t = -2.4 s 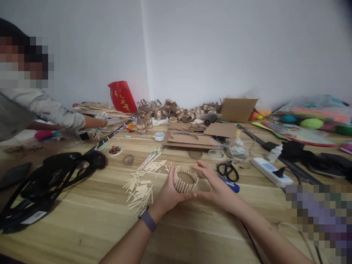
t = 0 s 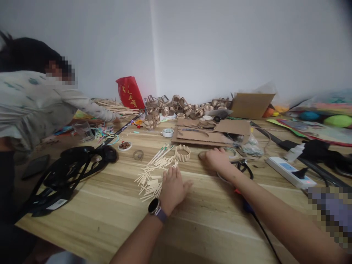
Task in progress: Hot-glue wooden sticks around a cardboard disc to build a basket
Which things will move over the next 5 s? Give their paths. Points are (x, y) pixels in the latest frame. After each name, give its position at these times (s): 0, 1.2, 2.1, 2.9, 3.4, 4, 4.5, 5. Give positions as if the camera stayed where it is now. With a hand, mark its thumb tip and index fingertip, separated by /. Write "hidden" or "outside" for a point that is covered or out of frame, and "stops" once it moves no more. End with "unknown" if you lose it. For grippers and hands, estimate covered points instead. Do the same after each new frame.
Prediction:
brown cardboard disc: (203, 155) (201, 174) (198, 175) (198, 175) (198, 175) (198, 175) (201, 170) (197, 173)
pile of short wooden sticks: (151, 182) (152, 175) (165, 196) (195, 219) (196, 222) (200, 219) stops
left hand: (189, 180)/(178, 168) (175, 175)/(177, 174) (177, 222)/(171, 189) outside/(183, 202) outside/(195, 197) (205, 231)/(193, 189) (185, 195)/(181, 176) (178, 188)/(172, 172)
right hand: (206, 160)/(206, 162) (183, 178)/(180, 179) (165, 199)/(161, 187) outside/(207, 209) (203, 251)/(198, 199) (204, 214)/(195, 196) (181, 170)/(185, 169) (191, 165)/(190, 165)

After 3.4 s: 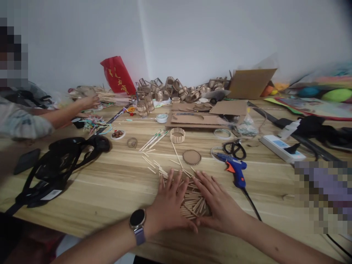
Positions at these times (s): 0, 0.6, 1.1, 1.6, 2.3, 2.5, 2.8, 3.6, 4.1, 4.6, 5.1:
blue hot glue gun: (235, 166) (235, 166) (235, 166) (235, 166) (235, 166) (235, 166) (235, 166) (235, 166) (237, 167) (239, 168) (250, 156)
pile of short wooden sticks: (190, 199) (193, 197) (193, 195) (193, 195) (195, 199) (196, 198) (192, 198) (199, 201) (204, 197) (206, 199) (204, 204)
left hand: (197, 235)/(188, 178) (196, 207)/(186, 171) (178, 177)/(175, 160) (172, 171)/(166, 157) (203, 216)/(192, 179) (203, 220)/(192, 175) (197, 207)/(186, 175) (215, 213)/(203, 179) (214, 218)/(210, 185) (212, 222)/(207, 181) (207, 197)/(204, 176)
right hand: (196, 223)/(191, 179) (197, 192)/(189, 177) (175, 154)/(179, 153) (184, 148)/(184, 148) (200, 192)/(190, 179) (203, 197)/(196, 177) (195, 192)/(189, 175) (194, 158)/(193, 155) (241, 173)/(251, 185) (234, 173)/(240, 179) (249, 164)/(244, 163)

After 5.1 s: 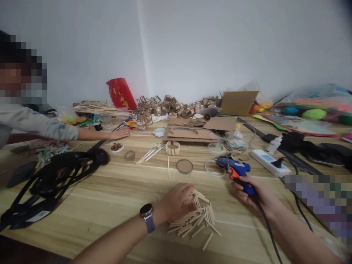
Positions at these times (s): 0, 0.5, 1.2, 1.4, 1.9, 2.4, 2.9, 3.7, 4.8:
brown cardboard disc: (184, 166) (188, 166) (187, 176) (185, 175) (184, 175) (180, 171) (182, 171) (183, 173) (185, 173)
blue hot glue gun: (235, 169) (227, 166) (219, 179) (216, 180) (216, 182) (222, 184) (222, 188) stops
left hand: (199, 209)/(198, 189) (197, 173)/(186, 160) (199, 189)/(188, 165) (199, 190)/(187, 166) (198, 188)/(185, 165) (193, 189)/(182, 162) (193, 190)/(183, 163) (192, 192)/(185, 166) (192, 193)/(186, 167)
right hand: (237, 177)/(233, 176) (220, 169)/(216, 168) (210, 184)/(208, 182) (208, 187)/(205, 187) (207, 190)/(204, 189) (218, 192)/(215, 198) (217, 195)/(213, 206) (219, 194)/(220, 213) (219, 195)/(223, 213)

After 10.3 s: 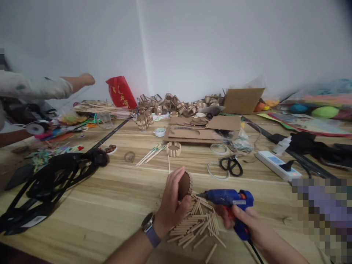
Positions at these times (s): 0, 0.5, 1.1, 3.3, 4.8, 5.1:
brown cardboard disc: (184, 186) (180, 183) (182, 185) (189, 176) stops
blue hot glue gun: (234, 201) (240, 181) (236, 182) (241, 186) hidden (239, 184)
left hand: (189, 196)/(184, 171) (184, 189)/(184, 172) (186, 189)/(186, 173) (188, 176)/(188, 167) (188, 173)/(189, 174) (187, 173)/(189, 174)
right hand: (230, 204)/(227, 221) (234, 175)/(230, 185) (229, 185)/(231, 184) (196, 191)/(194, 195) (213, 178)/(220, 185) (234, 187)/(249, 199)

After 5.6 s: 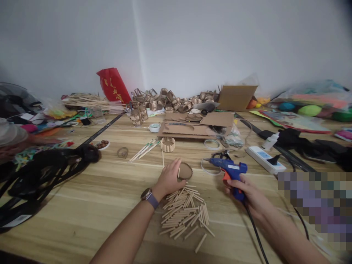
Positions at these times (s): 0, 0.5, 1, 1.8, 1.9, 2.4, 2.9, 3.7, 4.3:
brown cardboard disc: (184, 171) (181, 167) (183, 169) (188, 183) (188, 183) (184, 174) stops
blue hot glue gun: (232, 171) (213, 177) (211, 181) (219, 182) stops
pile of short wooden sticks: (185, 210) (185, 210) (185, 210) (185, 210) (185, 210) (187, 216) (190, 221) (189, 228) (186, 225)
short wooden stick: (179, 173) (177, 169) (177, 170) (181, 183) (181, 183) (180, 174) stops
left hand: (184, 181)/(182, 159) (180, 175)/(178, 158) (180, 177)/(180, 160) (184, 196)/(188, 169) (184, 194)/(188, 168) (190, 205)/(195, 202) (209, 240)/(215, 219) (196, 221)/(196, 198) (176, 187)/(182, 163)
right hand: (225, 180)/(227, 177) (204, 180)/(208, 187) (202, 186)/(200, 182) (211, 186)/(215, 191) (211, 186)/(215, 192) (215, 181)/(216, 188) (215, 181)/(216, 188) (213, 183)/(215, 190) (213, 184)/(215, 190)

